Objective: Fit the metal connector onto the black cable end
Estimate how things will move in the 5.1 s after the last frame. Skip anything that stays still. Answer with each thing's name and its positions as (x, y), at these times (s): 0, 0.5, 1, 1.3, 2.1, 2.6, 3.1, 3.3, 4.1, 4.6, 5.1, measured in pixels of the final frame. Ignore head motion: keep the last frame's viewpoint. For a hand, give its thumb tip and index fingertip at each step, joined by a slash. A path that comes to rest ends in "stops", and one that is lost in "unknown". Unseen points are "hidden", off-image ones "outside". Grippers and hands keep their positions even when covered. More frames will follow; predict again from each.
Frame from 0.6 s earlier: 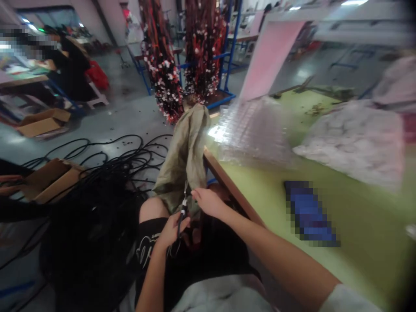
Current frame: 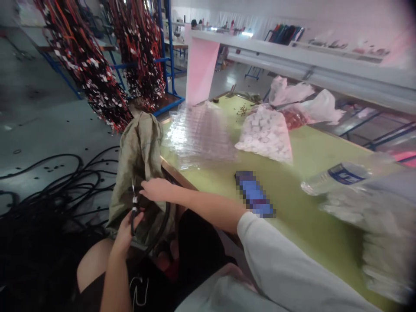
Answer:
black-handled scissors: (135, 203) (142, 207) (139, 207) (141, 211) (140, 207) (138, 205) stops
long black cable: (166, 217) (168, 215) (168, 212) (163, 210) stops
left hand: (145, 212)/(145, 211) (149, 213)/(152, 214) (144, 215)/(148, 220) (143, 220)/(153, 220) (145, 214)/(152, 214) (141, 213)/(151, 212) (143, 213)/(152, 212) (143, 213)/(152, 212) (144, 211)/(151, 213) (143, 211)/(149, 215) (142, 213)/(148, 216)
right hand: (141, 190)/(144, 187) (146, 193)/(151, 196) (142, 191)/(149, 196) (143, 193)/(139, 193) (144, 186)/(148, 184) (147, 190)/(147, 187) (146, 190)/(147, 187) (146, 190)/(147, 186) (145, 192)/(148, 190) (142, 192)/(146, 190) (138, 184)/(144, 195)

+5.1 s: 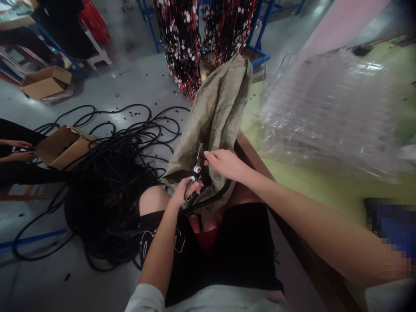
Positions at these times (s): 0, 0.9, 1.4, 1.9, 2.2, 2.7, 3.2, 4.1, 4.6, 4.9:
right hand: (205, 151)/(207, 166) (207, 156)/(210, 160) (205, 155)/(209, 164) (207, 155)/(211, 164) (208, 154)/(211, 168) (207, 159)/(213, 165) (208, 159)/(214, 162) (207, 158)/(211, 162) (207, 153)/(211, 165) (205, 159)/(209, 163)

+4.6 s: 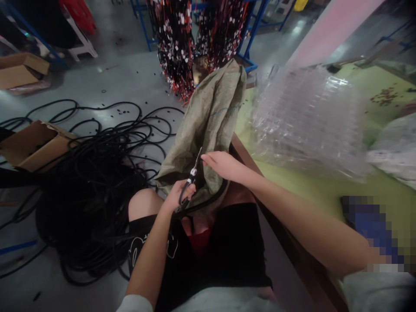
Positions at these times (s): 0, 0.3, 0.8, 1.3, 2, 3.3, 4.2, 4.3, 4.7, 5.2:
left hand: (195, 185)/(195, 192) (196, 187)/(200, 191) (195, 186)/(199, 188) (199, 191)/(203, 187) (197, 189)/(200, 186) (195, 186)/(199, 185) (189, 181)/(198, 180) (191, 182)/(197, 182) (195, 187)/(200, 185) (192, 182)/(195, 186)
right hand: (203, 155)/(205, 167) (200, 161)/(204, 164) (200, 159)/(203, 163) (198, 157)/(202, 173) (201, 153)/(206, 169) (200, 151)/(205, 171) (197, 155)/(197, 164) (198, 156)/(198, 165) (201, 159)/(204, 167) (201, 159)/(202, 159)

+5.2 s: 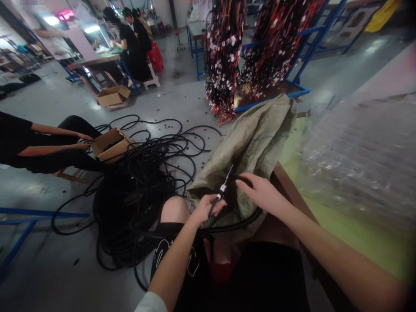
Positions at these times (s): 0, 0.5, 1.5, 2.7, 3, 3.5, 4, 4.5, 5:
long black cable: (254, 217) (250, 218) (254, 220) (256, 222) (254, 223) (252, 221) (253, 225) stops
left hand: (225, 201)/(226, 207) (228, 204)/(228, 203) (229, 207)/(227, 208) (230, 210)/(229, 205) (227, 206)/(226, 207) (229, 211)/(229, 202) (225, 207)/(229, 200) (229, 207)/(229, 204) (229, 206)/(227, 205)
right hand: (238, 180)/(237, 180) (238, 182)/(236, 181) (238, 181)/(237, 186) (236, 183)/(236, 191) (236, 180)/(235, 190) (234, 179)/(235, 191) (234, 180)/(235, 192) (233, 183)/(233, 193) (235, 180)/(237, 195)

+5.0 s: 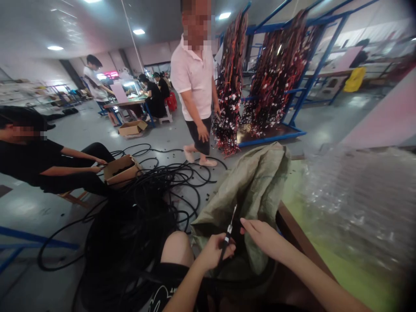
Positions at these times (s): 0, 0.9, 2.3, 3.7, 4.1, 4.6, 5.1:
long black cable: (265, 275) (260, 263) (265, 275) (264, 268) (263, 268) (262, 268) (258, 272)
left hand: (236, 247)/(234, 247) (231, 244)/(237, 247) (239, 252)/(236, 254) (236, 249)/(237, 253) (235, 247)/(236, 260) (234, 247)/(236, 258) (235, 248)/(236, 251)
right hand: (241, 217)/(243, 235) (240, 215)/(241, 227) (244, 218)/(248, 234) (243, 218)/(250, 227) (245, 218)/(250, 225) (243, 220)/(246, 221) (242, 222)/(245, 221)

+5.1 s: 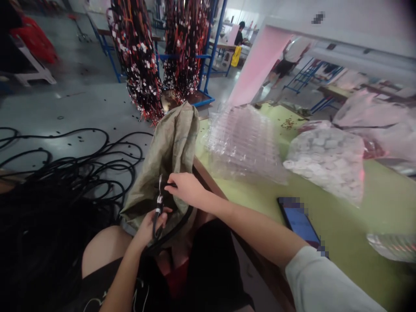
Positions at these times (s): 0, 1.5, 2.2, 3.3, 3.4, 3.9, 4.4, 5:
black-handled scissors: (159, 203) (158, 200) (160, 205) (157, 204) (158, 204) (145, 222) (148, 232) (145, 226)
long black cable: (185, 219) (186, 224) (182, 217) (178, 217) (180, 218) (184, 232) (208, 236) (194, 233)
left hand: (167, 212)/(170, 212) (166, 212)/(169, 213) (164, 220)/(171, 217) (164, 213)/(171, 221) (164, 212)/(172, 217) (158, 232)/(163, 224) (154, 250)/(156, 244) (154, 240)/(161, 223)
right hand: (167, 188)/(170, 186) (173, 198)/(164, 190) (165, 193)/(159, 184) (164, 198)/(156, 181) (163, 197)/(155, 176) (157, 202)/(161, 205) (159, 211)/(167, 215) (157, 207)/(165, 206)

